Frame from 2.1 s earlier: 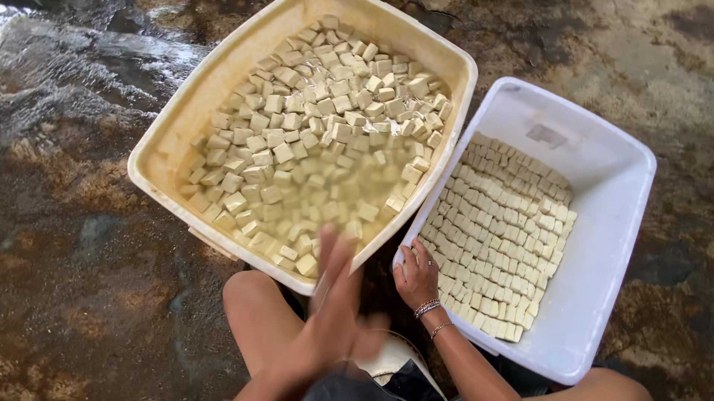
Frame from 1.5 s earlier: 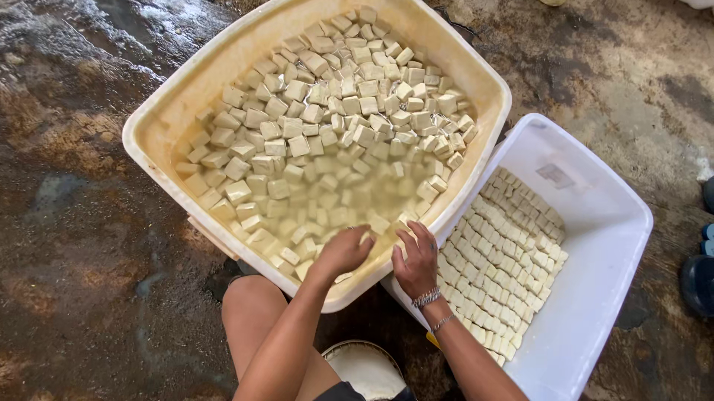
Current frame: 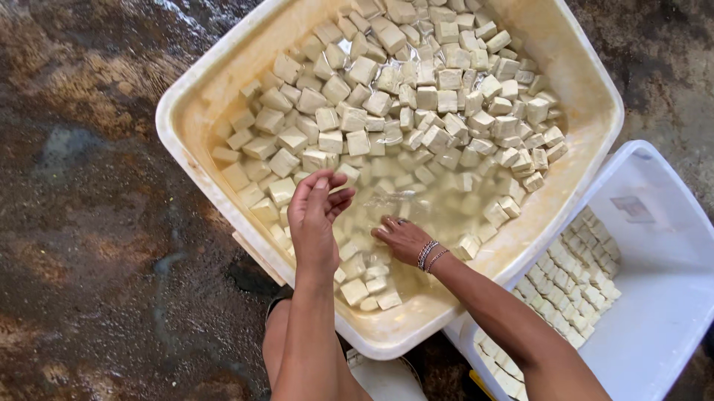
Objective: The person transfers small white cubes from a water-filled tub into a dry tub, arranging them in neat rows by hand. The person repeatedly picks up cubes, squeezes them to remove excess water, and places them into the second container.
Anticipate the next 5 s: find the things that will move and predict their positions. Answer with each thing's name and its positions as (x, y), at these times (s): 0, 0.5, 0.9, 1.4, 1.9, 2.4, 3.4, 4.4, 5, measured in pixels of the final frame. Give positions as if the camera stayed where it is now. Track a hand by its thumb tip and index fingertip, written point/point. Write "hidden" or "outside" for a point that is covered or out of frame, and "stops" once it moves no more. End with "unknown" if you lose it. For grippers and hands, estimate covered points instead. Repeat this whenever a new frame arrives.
bunch of white tofu cubes: hidden (403, 181) (374, 184) (395, 171) (382, 196) (387, 203) (568, 315) (550, 257) (556, 268)
left hand: (322, 182)/(331, 172) (314, 187)/(324, 178) (289, 188)/(299, 179) (300, 186)/(310, 177) (305, 184)/(315, 175) (335, 187)/(341, 181) (534, 290)/(530, 256) (514, 267)/(494, 236) (516, 266)/(497, 237)
right hand: (392, 246)/(375, 231) (397, 201)/(406, 174) (373, 205)/(374, 172) (385, 191)/(407, 158) (363, 215)/(391, 184) (374, 205)/(413, 192) (556, 318)/(589, 307) (539, 259)/(542, 247) (547, 264)/(547, 256)

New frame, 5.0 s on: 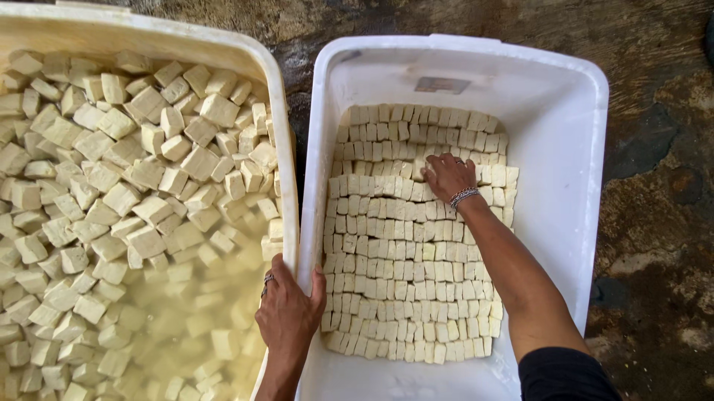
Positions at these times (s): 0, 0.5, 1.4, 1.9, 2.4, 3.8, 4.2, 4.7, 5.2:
bunch of white tofu cubes: hidden hidden (246, 213) (241, 215) (220, 311) (191, 348) (164, 341) (266, 387) (378, 357)
left hand: (316, 269)/(277, 257) (314, 261)/(287, 247) (48, 384)/(62, 367) (16, 399)/(29, 382) (3, 400)/(17, 384) outside/(12, 378) (37, 382)/(53, 365) (230, 368)/(258, 344) (340, 343)/(366, 323)
right hand: (422, 178)/(424, 164) (396, 166)/(399, 150) (252, 218)/(240, 206) (250, 228)/(234, 212) (236, 319)/(218, 308) (208, 365)/(176, 340) (168, 366)/(163, 317) outside/(269, 394) (374, 394)/(385, 370)

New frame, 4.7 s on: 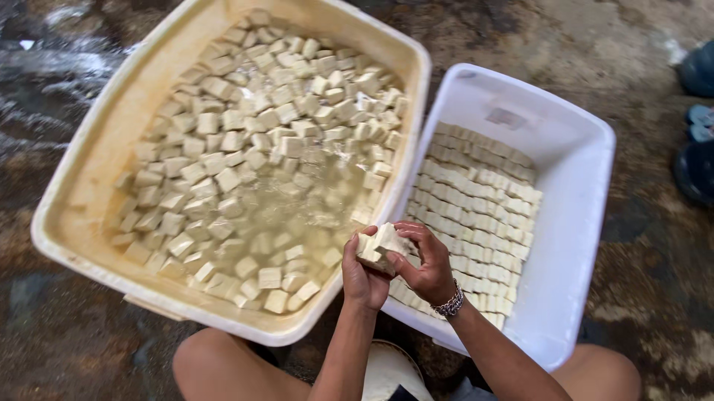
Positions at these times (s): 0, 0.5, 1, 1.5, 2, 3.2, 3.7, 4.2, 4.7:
bunch of white tofu cubes: (382, 246) (447, 265) (453, 265) (467, 161) (453, 177) hidden hidden hidden hidden
bunch of white tofu cubes: hidden hidden hidden hidden hidden hidden hidden (341, 193) (322, 219)
left hand: (352, 234)/(372, 227) (416, 255)/(436, 249) (425, 247)/(448, 245) (396, 213)/(388, 198) (398, 222)/(390, 207) (289, 224)/(297, 220) (232, 223)/(239, 217) (234, 216)/(241, 209) (222, 213)/(229, 206)
right hand: (387, 259)/(398, 237) (444, 284)/(460, 263) (446, 288)/(461, 255) (456, 180)/(465, 156) (460, 189)/(445, 176) (393, 167)/(387, 165) (357, 225)/(366, 209) (332, 201)/(342, 188) (317, 226)/(316, 210)

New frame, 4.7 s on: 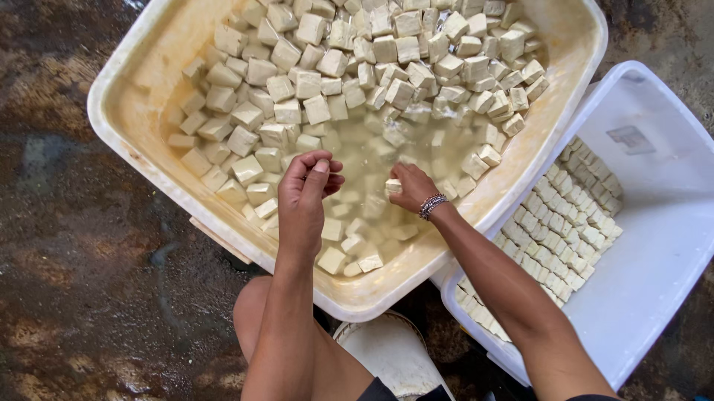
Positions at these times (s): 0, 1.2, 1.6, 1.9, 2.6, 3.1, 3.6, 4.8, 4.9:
bunch of white tofu cubes: (394, 188) (320, 224) (327, 210) (345, 207) (516, 273) (588, 319) (551, 320) (548, 280) (542, 274)
left hand: (322, 164)/(329, 157) (274, 156)/(285, 149) (275, 153)/(286, 146) (304, 154)/(310, 149) (303, 235)/(309, 221) (516, 292)/(513, 275) (529, 292)/(521, 282) (520, 264)/(527, 258) (518, 259)/(520, 255)
right hand: (387, 193)/(390, 176) (333, 238)/(302, 214) (322, 228)/(326, 184) (336, 220)/(351, 180) (510, 288)/(536, 253) (550, 331)/(616, 324) (550, 336)/(586, 332) (525, 287)/(578, 281) (518, 282)/(566, 271)

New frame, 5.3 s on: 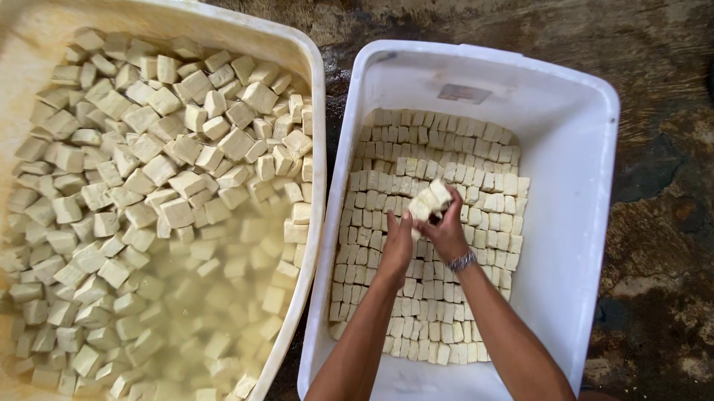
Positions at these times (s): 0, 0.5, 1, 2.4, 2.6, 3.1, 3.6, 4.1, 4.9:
bunch of white tofu cubes: (430, 203) (422, 197) (416, 159) (378, 173) hidden hidden hidden hidden hidden
left hand: (405, 214)/(390, 212) (384, 206)/(397, 197) (392, 204)/(391, 197) outside/(369, 398) outside outside/(361, 390) (158, 322)/(165, 304) (139, 309)/(152, 293) (130, 311)/(143, 292)
right hand: (410, 221)/(445, 183) (404, 217)/(440, 180) (398, 180)/(428, 137) (366, 174)/(363, 157) (375, 145)/(377, 146) (317, 170)/(321, 177) (320, 196)/(318, 175) (335, 209)/(330, 201) (319, 201)/(312, 188)

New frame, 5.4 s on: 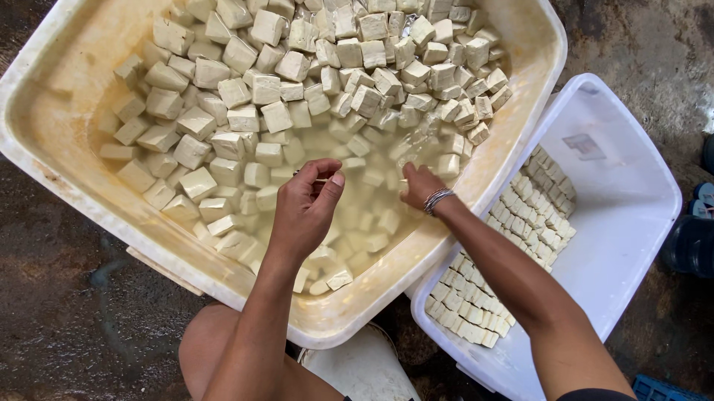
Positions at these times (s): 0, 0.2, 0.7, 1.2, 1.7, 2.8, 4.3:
bunch of white tofu cubes: (405, 184) (396, 178) (380, 202) (380, 212) (387, 228) (356, 247) (490, 300)
left hand: (340, 176)/(339, 165) (341, 176)/(339, 164) (334, 170)/(335, 158) (332, 164)/(331, 151) (333, 165)/(334, 152) (333, 161)/(333, 148) (478, 270)/(482, 265)
right hand: (403, 194)/(408, 171) (397, 197)/(395, 175) (386, 221)/(370, 202) (388, 225)/(372, 202) (397, 242)/(384, 215) (359, 261)/(345, 219) (471, 316)/(515, 294)

